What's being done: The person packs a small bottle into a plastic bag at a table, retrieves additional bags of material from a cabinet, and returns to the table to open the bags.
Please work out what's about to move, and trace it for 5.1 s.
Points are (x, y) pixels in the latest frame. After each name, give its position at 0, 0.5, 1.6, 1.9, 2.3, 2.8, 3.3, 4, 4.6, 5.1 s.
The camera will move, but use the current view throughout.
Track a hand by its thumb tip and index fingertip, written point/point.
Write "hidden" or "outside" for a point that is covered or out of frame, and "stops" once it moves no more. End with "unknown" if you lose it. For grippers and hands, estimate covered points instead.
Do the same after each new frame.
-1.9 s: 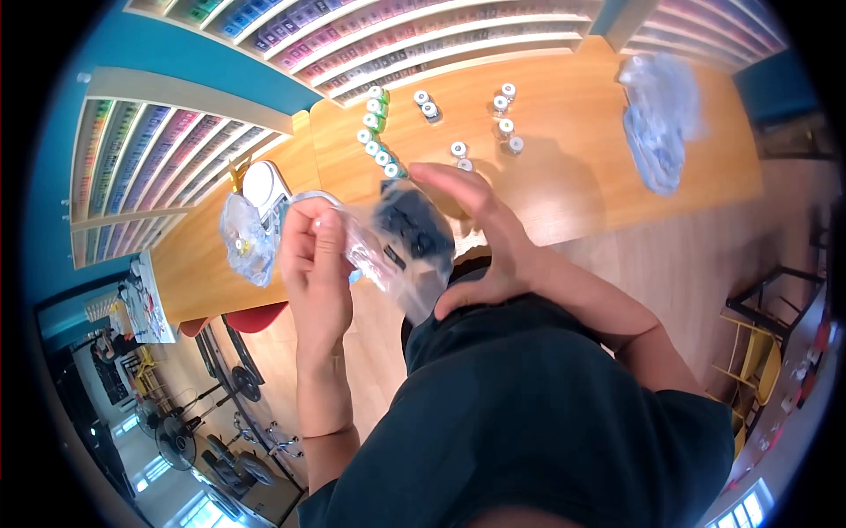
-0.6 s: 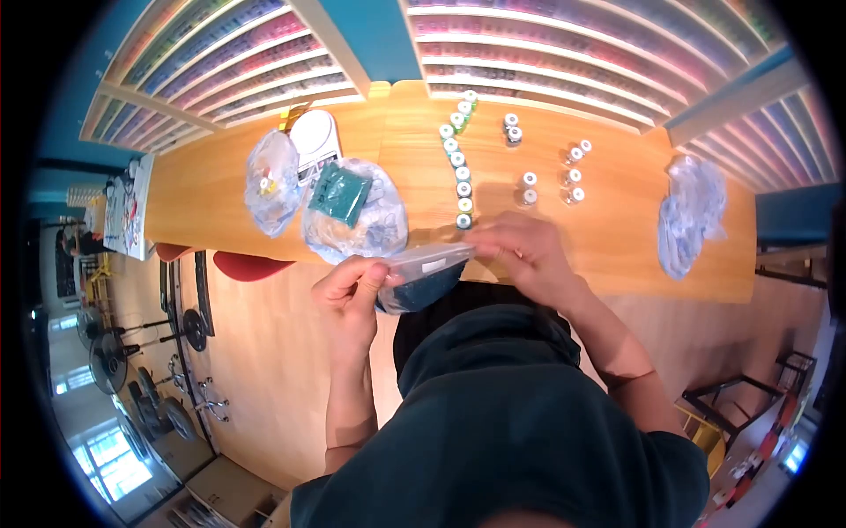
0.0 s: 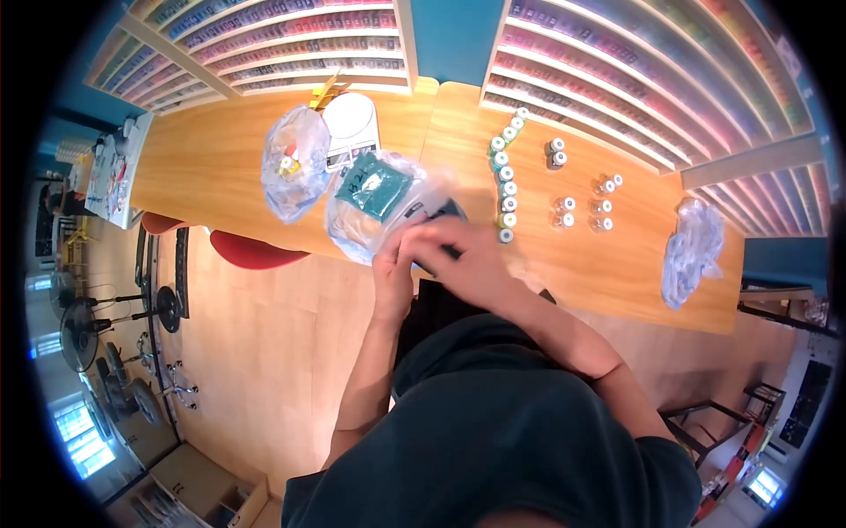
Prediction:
zip bag of dark teal beads: (431, 218) (410, 233) (409, 217) (387, 193) (385, 193) (385, 190) (401, 192) (405, 166) (402, 241) (411, 261)
left hand: (411, 238)/(419, 217) (404, 249)/(398, 221) (371, 202)/(372, 199) (350, 192)/(347, 190) (344, 190)/(341, 187) (344, 184)/(340, 181) (368, 185)/(368, 175) (377, 160)/(371, 161) (363, 245)/(358, 248) (373, 272)/(369, 271)
right hand: (417, 246)/(416, 229) (433, 224)/(430, 227) (440, 173)/(435, 164) (457, 255)/(452, 252) (465, 262)/(460, 262) (466, 266)/(462, 268) (462, 267)/(458, 267) (564, 244)/(594, 213) (555, 216)/(560, 188) (618, 184)/(621, 163)

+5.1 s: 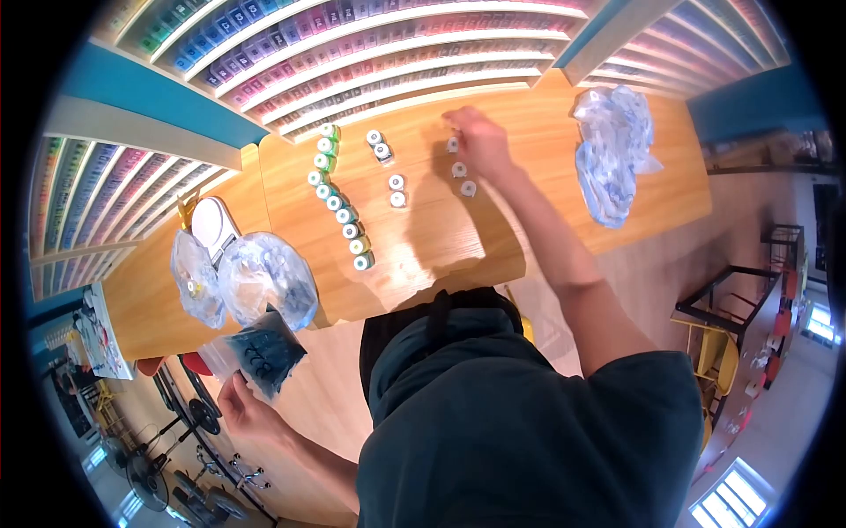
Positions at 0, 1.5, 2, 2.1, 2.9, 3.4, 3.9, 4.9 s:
zip bag of dark teal beads: (260, 352) (296, 416) (248, 440) (241, 453) outside outside outside outside
pair of small white-capped bottles: (463, 180) (412, 186) hidden hidden hidden hidden hidden hidden
left hand: (234, 378)/(234, 378) (277, 443)/(278, 443) (244, 451)/(244, 452) (239, 462)/(239, 464) outside outside outside outside
right hand: (454, 141)/(444, 115) (411, 189)/(412, 174) (414, 242)/(435, 199) (382, 247)/(394, 218) (255, 510)/(270, 505) outside outside outside

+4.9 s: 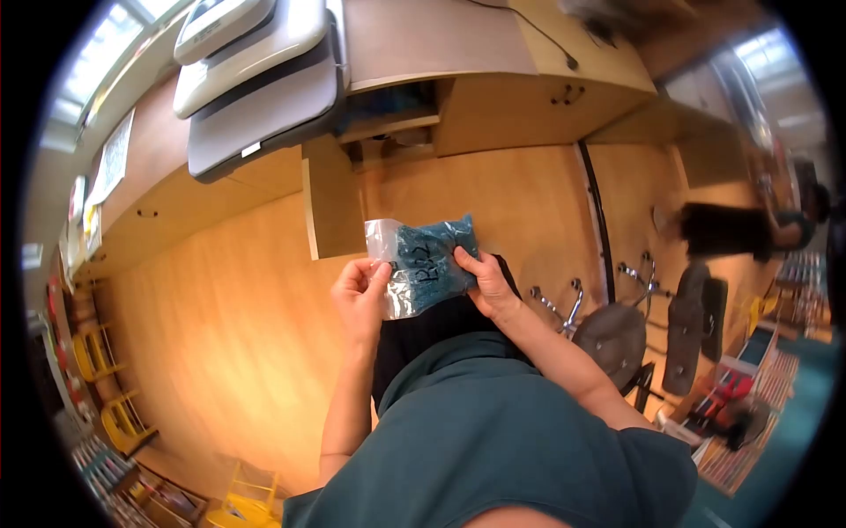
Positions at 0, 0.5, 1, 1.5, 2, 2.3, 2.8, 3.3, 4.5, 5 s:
zip bag of dark teal beads: (423, 267) (436, 217) (411, 277) (422, 211) (422, 190) (404, 191) (410, 197) (411, 197) (417, 196) (417, 193)
left hand: (385, 265)/(382, 266) (420, 221)/(418, 226) (422, 282)/(422, 284) (431, 213)/(430, 215) (429, 188)/(429, 190) (417, 192)/(417, 193) (420, 196)/(420, 199) (419, 196)/(419, 198) (427, 194)/(428, 197) (428, 192)/(428, 195)
right hand: (458, 247)/(445, 247) (458, 186)/(451, 201) (513, 232)/(485, 227) (582, 199)/(584, 204) (532, 211)/(536, 216) (489, 202)/(478, 198) (517, 215)/(520, 216) (329, 76)/(322, 67) (344, 50)/(343, 42) (336, 79)/(331, 76)

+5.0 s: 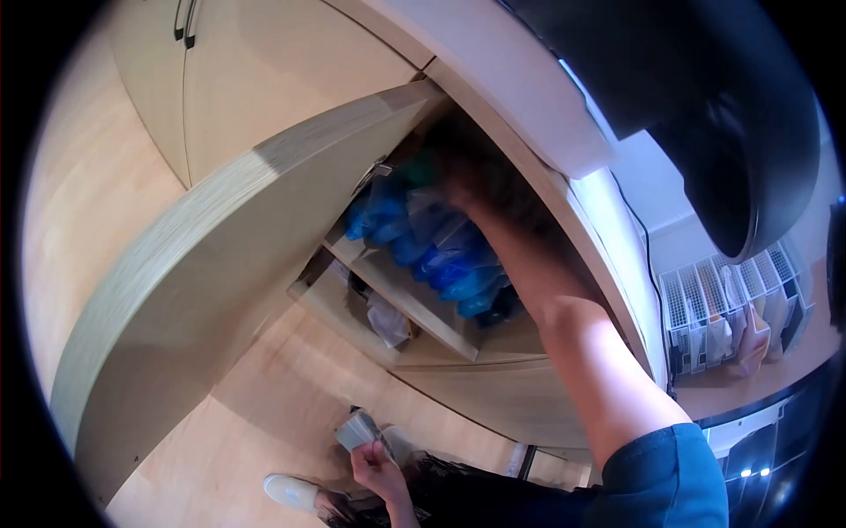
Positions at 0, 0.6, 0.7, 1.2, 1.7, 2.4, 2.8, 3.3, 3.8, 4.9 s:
zip bag of dark teal beads: (358, 430) (368, 429) (368, 429) (372, 427) (367, 433) (338, 435) (336, 438) (345, 439) (370, 416) hidden
left hand: (377, 443)/(374, 448) (385, 442)/(381, 444) (385, 442)/(380, 444) (387, 443)/(382, 443) (380, 447)/(377, 449) (339, 444)/(340, 449) (320, 455)/(324, 445) (368, 439)/(364, 442) (385, 443)/(369, 425) (377, 434)/(387, 423)
right hand: (433, 162)/(433, 150) (436, 176)/(436, 163) (435, 177)/(436, 165) (423, 166)/(421, 157) (450, 160)/(450, 149) (437, 288)/(431, 269) (387, 429)/(372, 393) (357, 452)/(354, 414) (380, 435)/(373, 414) (476, 108)/(479, 108)

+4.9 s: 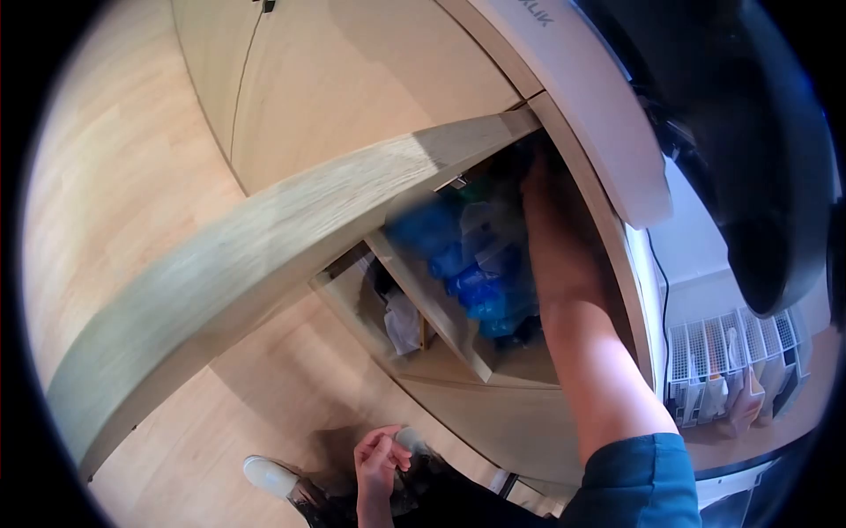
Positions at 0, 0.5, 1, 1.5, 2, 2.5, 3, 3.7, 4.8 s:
bunch of lime and dark green bead bags: hidden hidden hidden hidden hidden hidden hidden (551, 218) (578, 489)
left hand: (384, 437)/(396, 428) (395, 431)/(404, 422) (387, 434)/(391, 425) (381, 442)/(385, 433) (381, 439)/(386, 432) (380, 438)/(384, 432) (367, 446)/(371, 441) (330, 449)/(333, 440) (499, 527)/(487, 476)
right hand: (531, 137)/(533, 138) (488, 162)/(504, 154) (509, 167)/(518, 160) (555, 162)/(558, 160) (564, 158)/(562, 157) (558, 157)/(553, 154) (585, 163)/(576, 156) (581, 210)/(568, 195) (667, 468)/(652, 472)

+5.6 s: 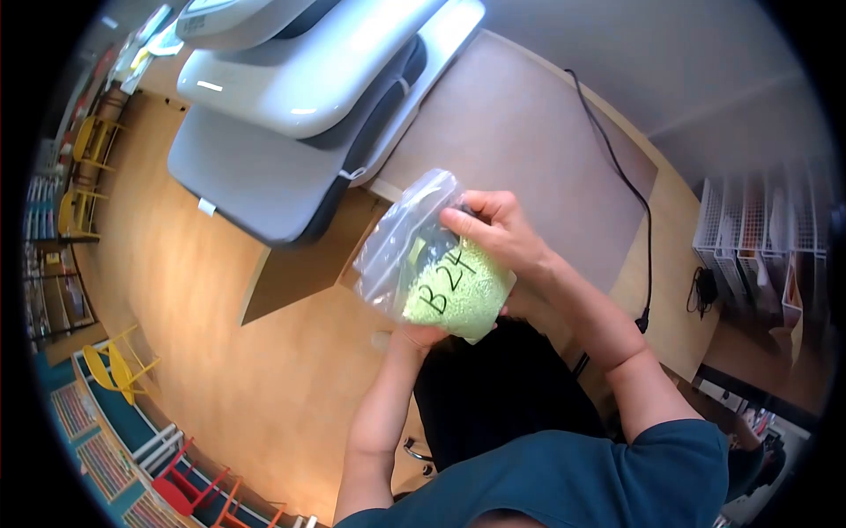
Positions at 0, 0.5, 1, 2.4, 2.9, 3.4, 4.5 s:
bunch of lime and dark green bead bags: (440, 268) (531, 194) (548, 187) stops
left hand: (416, 246)/(477, 241) (501, 230)/(522, 226) (539, 217)/(545, 220) (457, 339)/(456, 341) (454, 326)/(452, 329) (459, 322)/(457, 322) (462, 318)/(461, 321)
right hand: (445, 217)/(437, 225) (569, 158)/(558, 143) (578, 150)/(572, 137) (417, 213)/(410, 196) (489, 119)/(489, 102) (488, 113)/(494, 101) (485, 104)/(488, 98)

